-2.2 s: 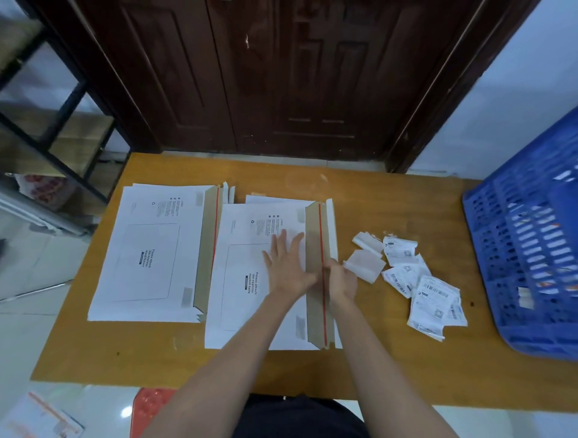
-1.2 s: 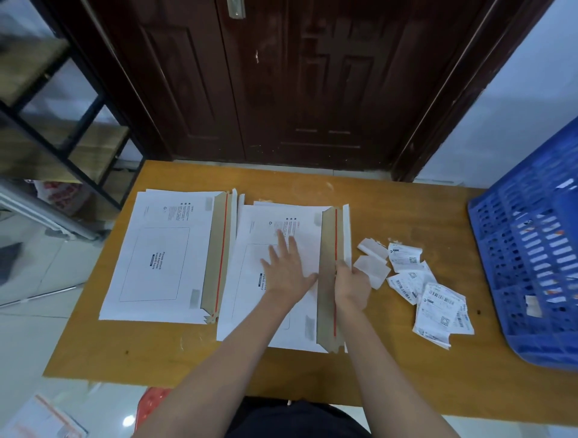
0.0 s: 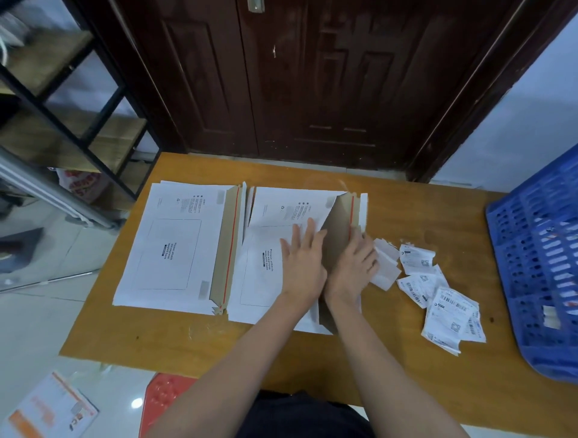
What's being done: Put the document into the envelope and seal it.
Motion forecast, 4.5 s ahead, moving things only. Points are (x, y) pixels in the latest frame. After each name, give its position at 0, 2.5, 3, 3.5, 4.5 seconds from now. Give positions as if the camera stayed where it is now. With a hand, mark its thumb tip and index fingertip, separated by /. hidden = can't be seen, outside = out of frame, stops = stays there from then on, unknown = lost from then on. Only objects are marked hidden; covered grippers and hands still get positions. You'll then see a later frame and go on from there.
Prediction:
white cardboard envelope: (294, 260) hidden (297, 278) (280, 243) (192, 261)
handwritten paper document: (292, 202) (292, 202) (292, 202) (293, 225) (295, 255)

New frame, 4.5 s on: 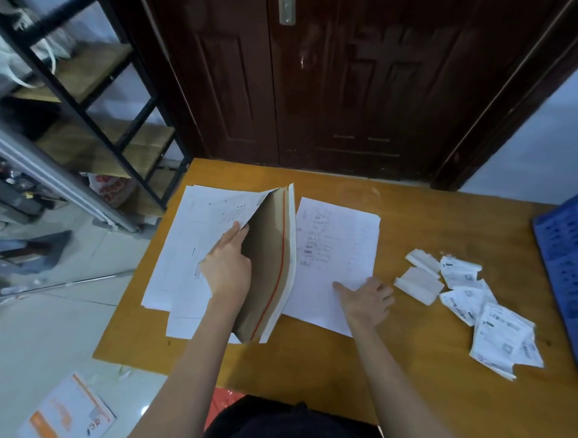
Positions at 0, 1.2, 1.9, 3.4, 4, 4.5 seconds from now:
white cardboard envelope: (230, 266) (218, 263) (216, 263) (232, 263) stops
handwritten paper document: (331, 264) (350, 270) (309, 263) (309, 257) stops
left hand: (230, 251)/(240, 222) (258, 260)/(253, 231) (259, 260)/(253, 233) (255, 255)/(268, 226) (264, 271)/(272, 228) (267, 260)/(273, 223)
right hand: (334, 284)/(369, 284) (380, 272)/(381, 279) (339, 262)/(348, 268) (334, 251)/(335, 239) (339, 252)/(339, 242) (330, 256)/(331, 248)

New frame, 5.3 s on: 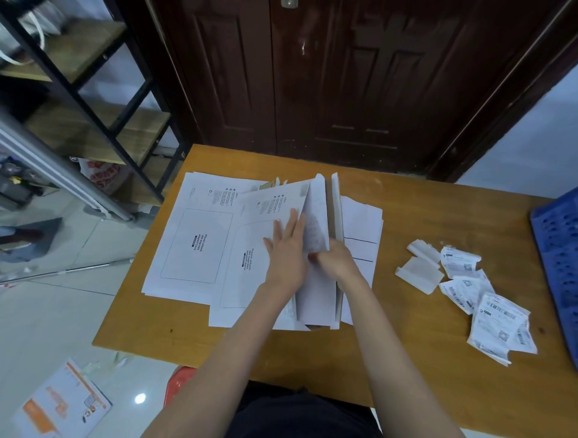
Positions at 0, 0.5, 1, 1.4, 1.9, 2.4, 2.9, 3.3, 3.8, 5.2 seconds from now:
white cardboard envelope: (269, 256) (282, 259) (288, 260) (287, 260) (286, 257) (288, 251) (289, 264) (290, 264) (290, 263) (291, 268)
handwritten paper document: (315, 248) (319, 241) (322, 238) (325, 238) (321, 249) (319, 240) (330, 278) (330, 278) hidden hidden
left hand: (296, 249)/(297, 209) (300, 254)/(306, 209) (306, 255)/(314, 211) (306, 255)/(312, 209) (309, 250)/(310, 206) (306, 246)/(305, 201) (314, 253)/(308, 225) (255, 274)/(233, 260) (260, 269)/(231, 261) (233, 258)/(236, 258)
right hand: (314, 259)/(307, 248) (313, 251)/(305, 253) (309, 252)/(305, 256) (308, 256)/(303, 256) (318, 245)/(330, 230) (314, 281)/(314, 262) (342, 250)/(336, 252) (350, 282)/(354, 274) (335, 297)/(330, 292) (315, 293)/(316, 297)

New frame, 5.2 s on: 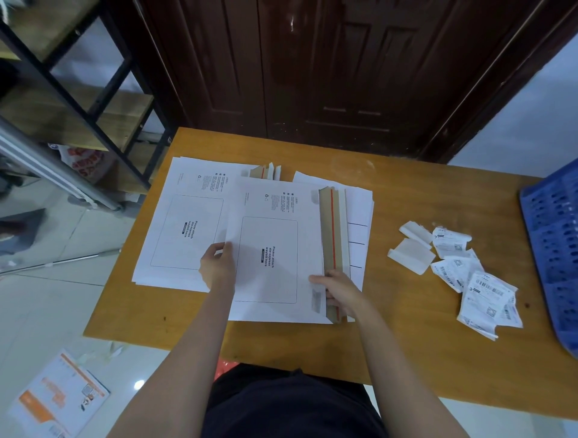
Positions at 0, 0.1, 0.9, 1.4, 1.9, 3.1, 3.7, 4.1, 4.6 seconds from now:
white cardboard envelope: (284, 253) (285, 253) (284, 215) (311, 242) (310, 273) (312, 280) (313, 285) (316, 287) (318, 286)
left hand: (224, 244)/(228, 244) (224, 245)/(228, 245) (258, 232)/(261, 229) (231, 243)/(248, 243) (252, 256)/(250, 264) (251, 254)/(254, 255) (260, 227)/(246, 258) (259, 237)/(242, 255) (266, 239)/(241, 257)
right hand: (308, 277)/(310, 281) (311, 276)/(321, 285) (362, 239)/(352, 248) (369, 255)/(369, 252) (373, 286)/(375, 290) (292, 241)/(281, 227) (289, 256)/(284, 231) (285, 260)/(283, 240) (292, 262)/(288, 240)

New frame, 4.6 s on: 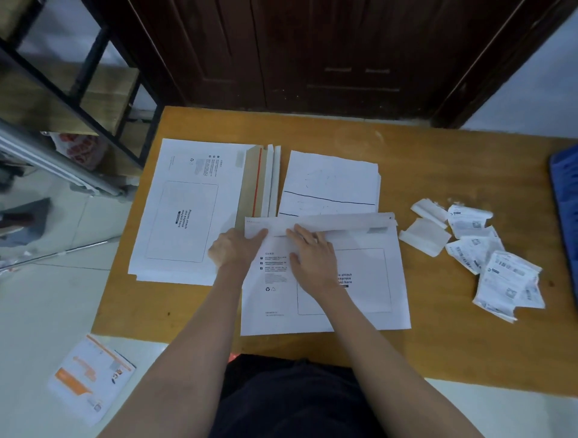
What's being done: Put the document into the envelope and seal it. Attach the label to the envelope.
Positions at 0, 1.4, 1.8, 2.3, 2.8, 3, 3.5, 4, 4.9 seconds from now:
white cardboard envelope: (323, 274) (315, 282) (317, 283) (320, 283) (314, 279) (318, 279) stops
printed shipping label: (506, 285) (506, 285) (506, 285) (506, 285) (506, 285) (506, 285) (505, 284) (503, 289) (518, 268)
left hand: (266, 228)/(241, 247) (342, 295)/(334, 242) (341, 297)/(332, 242) (293, 251)/(267, 229) (315, 242)/(313, 224) (372, 252)/(378, 241) (458, 284)/(455, 285) (480, 292)/(475, 289) (517, 259)/(520, 258)
right hand: (295, 251)/(289, 227) (379, 239)/(384, 246) (369, 248)/(370, 231) (367, 242)/(372, 232) (380, 250)/(380, 236) (414, 272)/(419, 257) (502, 313)/(516, 295) (512, 309)/(519, 298) (549, 262)/(544, 259)

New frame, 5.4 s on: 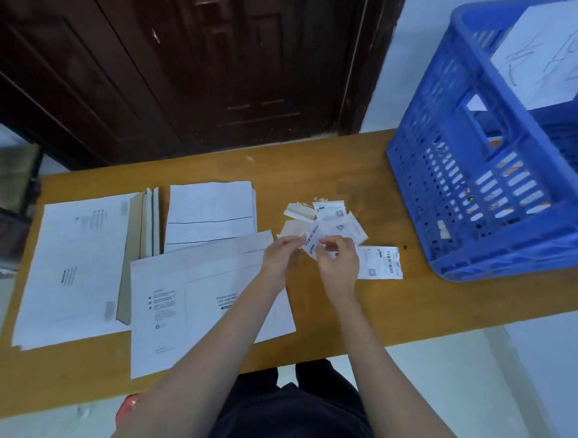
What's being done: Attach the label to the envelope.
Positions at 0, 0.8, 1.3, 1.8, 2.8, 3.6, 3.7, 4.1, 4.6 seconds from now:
printed shipping label: (312, 240) (200, 255) (191, 259) (187, 271) (182, 267) (187, 261) (184, 262) (191, 262) (193, 260)
left hand: (306, 238)/(304, 241) (201, 251)/(201, 253) (187, 253)/(185, 261) (182, 252)/(178, 266) (173, 238)/(174, 261) (175, 245)/(185, 256) (170, 237)/(181, 260) (176, 240)/(188, 250) (173, 243)/(190, 251)
right hand: (319, 248)/(320, 243) (193, 252)/(196, 254) (188, 261)/(186, 263) (184, 262)/(180, 271) (173, 242)/(175, 256) (186, 241)/(186, 259) (187, 243)/(188, 261) (187, 243)/(183, 256) (190, 231)/(182, 256)

